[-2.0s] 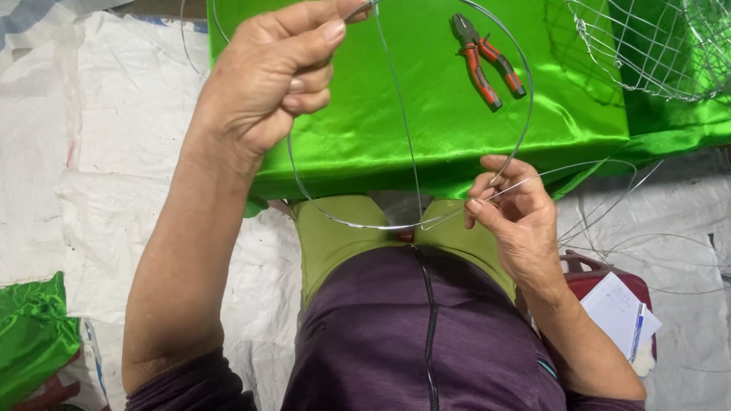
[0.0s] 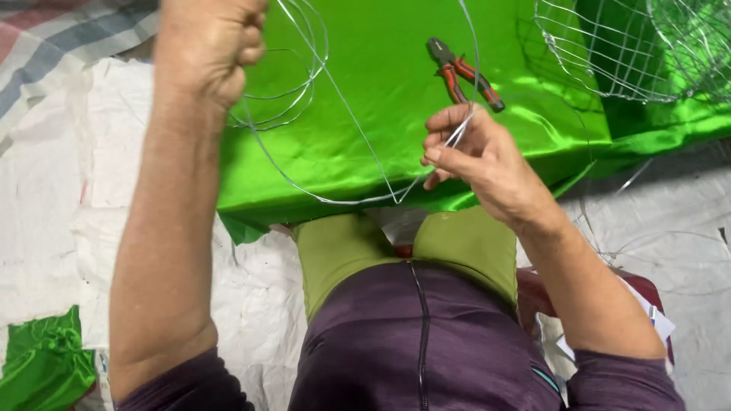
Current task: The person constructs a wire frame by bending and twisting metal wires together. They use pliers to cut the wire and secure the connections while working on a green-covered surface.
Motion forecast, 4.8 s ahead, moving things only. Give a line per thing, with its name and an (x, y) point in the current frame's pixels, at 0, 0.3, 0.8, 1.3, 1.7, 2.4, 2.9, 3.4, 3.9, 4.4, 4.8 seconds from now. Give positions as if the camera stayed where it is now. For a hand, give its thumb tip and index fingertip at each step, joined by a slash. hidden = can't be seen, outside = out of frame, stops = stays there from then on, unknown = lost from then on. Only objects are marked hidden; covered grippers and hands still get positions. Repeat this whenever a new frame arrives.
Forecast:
wire hoop with attached cross wire: (356, 80) (362, 91) (401, 78) (404, 92) (394, 82) (386, 76) (420, 87) (481, 122) (464, 120) (446, 105) (470, 119)
left hand: (266, 13)/outside (294, 14)/(290, 11) (366, 206)/(369, 221) (410, 185)/(414, 178) (407, 185)/(407, 176) (407, 186)/(405, 179) (403, 205)/(403, 202) (416, 234)/(412, 237) (404, 225)/(400, 224) (370, 204)/(366, 199) (346, 191)/(357, 170)
right hand: (429, 151)/(432, 125) (425, 158)/(422, 141) (443, 135)/(445, 123) (443, 154)/(443, 139) (460, 131)/(476, 95) (458, 157)/(480, 99) (463, 159)/(455, 125) (453, 178)/(445, 175) (440, 188)/(422, 176) (525, 182)/(516, 198) outside/(572, 17)

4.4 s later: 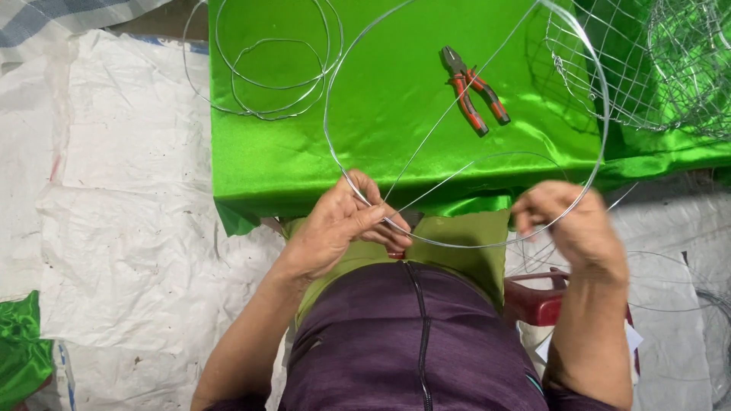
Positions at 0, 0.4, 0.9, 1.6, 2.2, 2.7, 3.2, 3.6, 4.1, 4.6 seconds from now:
wire hoop with attached cross wire: (466, 116) (494, 130) (428, 70) (398, 110) (388, 115) (409, 115) (397, 115) (369, 109) (387, 109) (419, 129)
red and black pliers: (471, 87) (471, 87) (471, 87) (471, 87) (471, 87) (471, 87) (471, 87) (471, 87) (466, 80) (529, 54)
left hand: (384, 207)/(380, 202) (370, 191)/(377, 171) (306, 98)/(309, 71) (290, 79)/(288, 58) (285, 70)/(288, 60) (307, 67)/(311, 60) (320, 62)/(310, 68) (302, 76)/(289, 77) (298, 79)/(289, 90) (309, 102)/(315, 91)
right hand: (527, 196)/(518, 211) outside/(597, 44) (562, 58)/outside (492, 154)/(447, 171) (434, 181)/(448, 210) (434, 133)/(443, 79) (433, 146)/(384, 117) (516, 51)/(513, 16) (464, 107)/(480, 83) (519, 83)/(509, 69)

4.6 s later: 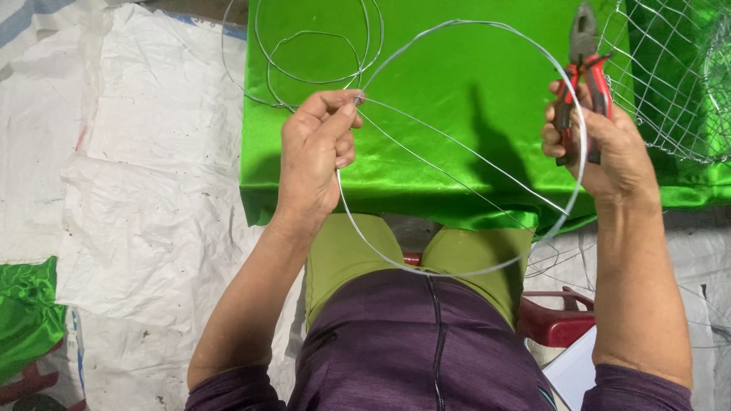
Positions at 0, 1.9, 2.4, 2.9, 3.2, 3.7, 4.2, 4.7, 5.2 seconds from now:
wire hoop with attached cross wire: (460, 147) hidden (378, 209) (389, 227) (337, 208) (388, 185) (459, 206) (473, 228) (432, 217)
red and black pliers: (584, 80) (596, 172) (557, 164) (450, 156) (413, 141) (526, 156) (555, 179) (483, 152) (448, 154)
left hand: (351, 109)/(359, 99) (145, 64)/(140, 44) (265, 139)/(271, 134) (314, 155)/(311, 142) (249, 167)/(242, 155) (321, 126)/(318, 112) (422, 127)/(412, 126) (432, 147)/(424, 145) (400, 151)/(404, 146)
right hand: (568, 108)/(557, 91) (558, 182)/(564, 181) (543, 179)/(538, 169) (472, 164)/(435, 167) (420, 147)/(390, 167) (507, 178)/(501, 162) (547, 213)/(521, 172) (462, 204)/(467, 168) (429, 196)/(429, 169)

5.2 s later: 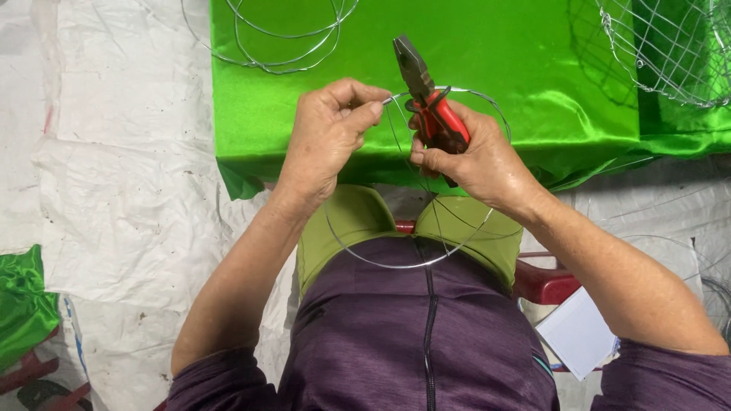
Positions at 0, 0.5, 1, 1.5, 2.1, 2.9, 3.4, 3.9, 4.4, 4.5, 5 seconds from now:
wire hoop with attached cross wire: (416, 178) (440, 221) (431, 190) (399, 177) (384, 194) (415, 237) (413, 244) (415, 239) (406, 253) (403, 246) (418, 240)
red and black pliers: (431, 108) (445, 178) (454, 131) (528, 92) (534, 91) (537, 126) (497, 126) (614, 177) (521, 156) (508, 164) (473, 173)
left hand: (379, 109)/(383, 103) (371, 191)/(370, 162) (378, 141)/(399, 140) (347, 111)/(369, 107) (360, 126)/(380, 128) (414, 189)/(452, 208) (422, 204)/(427, 206) (424, 199)/(452, 219) (419, 213)/(430, 245) (414, 206)/(431, 235) (425, 198)/(447, 221)
right hand: (412, 156)/(411, 127) (421, 218)/(421, 171) (423, 174)/(426, 148) (504, 120)/(489, 97) (515, 119)/(497, 95) (545, 164)/(510, 114) (502, 153)/(481, 124) (606, 214)/(565, 172) (547, 148)/(509, 119) (523, 144)/(488, 133) (471, 166)/(455, 149)

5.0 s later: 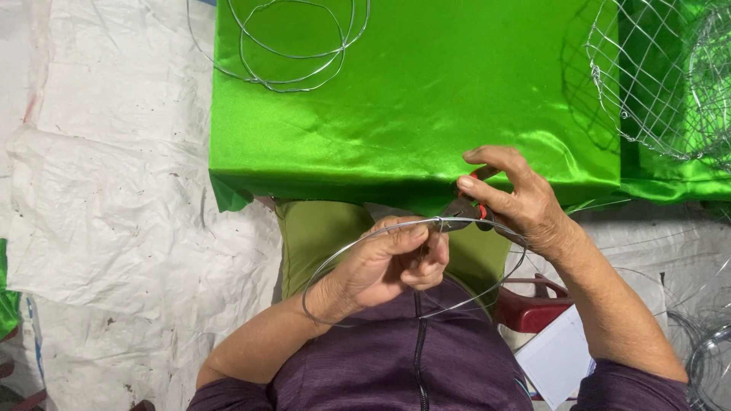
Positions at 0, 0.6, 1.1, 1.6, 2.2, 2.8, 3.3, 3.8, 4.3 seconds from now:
wire hoop with attached cross wire: (416, 272) (415, 272) (443, 267) (415, 263) (420, 268) (418, 272) (418, 266) (415, 259) (405, 197)
red and black pliers: (472, 208) (485, 188) (618, 293) (529, 270) (507, 250) (506, 249) (497, 241) (497, 241) (551, 80)
left hand: (425, 230)/(446, 255) (430, 234)/(458, 245) (467, 227)/(486, 245) (443, 223)/(464, 200) (457, 231)/(452, 228) (458, 240)/(449, 247) (456, 231)/(445, 244) (446, 221)/(444, 223) (394, 133)/(396, 127)
right hand: (470, 200)/(457, 184) (489, 182)/(473, 163) (617, 327)/(599, 255) (533, 305)/(516, 256) (509, 282)/(490, 226) (509, 281)/(495, 222) (496, 276)/(488, 217) (500, 274)/(485, 222) (540, 112)/(561, 64)

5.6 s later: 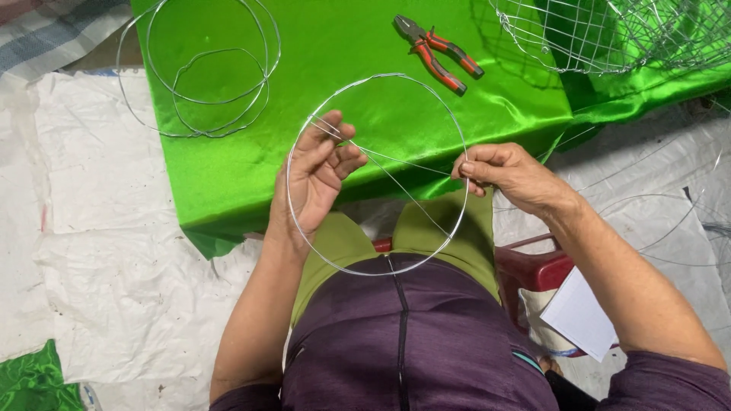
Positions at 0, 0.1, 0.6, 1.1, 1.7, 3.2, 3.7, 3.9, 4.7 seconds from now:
wire hoop with attached cross wire: (378, 175) (380, 170) (353, 150) (324, 34) outside (352, 107) (353, 110) (352, 108) (345, 63)
left hand: (330, 144)/(336, 117) (296, 139)/(327, 117) (277, 118)/(287, 116) (232, 9)/(240, 11) outside (303, 67)/(304, 68) (301, 69)/(304, 70) (301, 69)/(304, 68) (271, 33)/(275, 37)
right hand: (464, 168)/(456, 172) (462, 158)/(458, 166) (432, 131)/(424, 139) (411, 81)/(403, 85) (389, 8)/outside (452, 201)/(432, 204) (436, 243)/(423, 218) (469, 216)/(456, 216) (392, 58)/(385, 45)

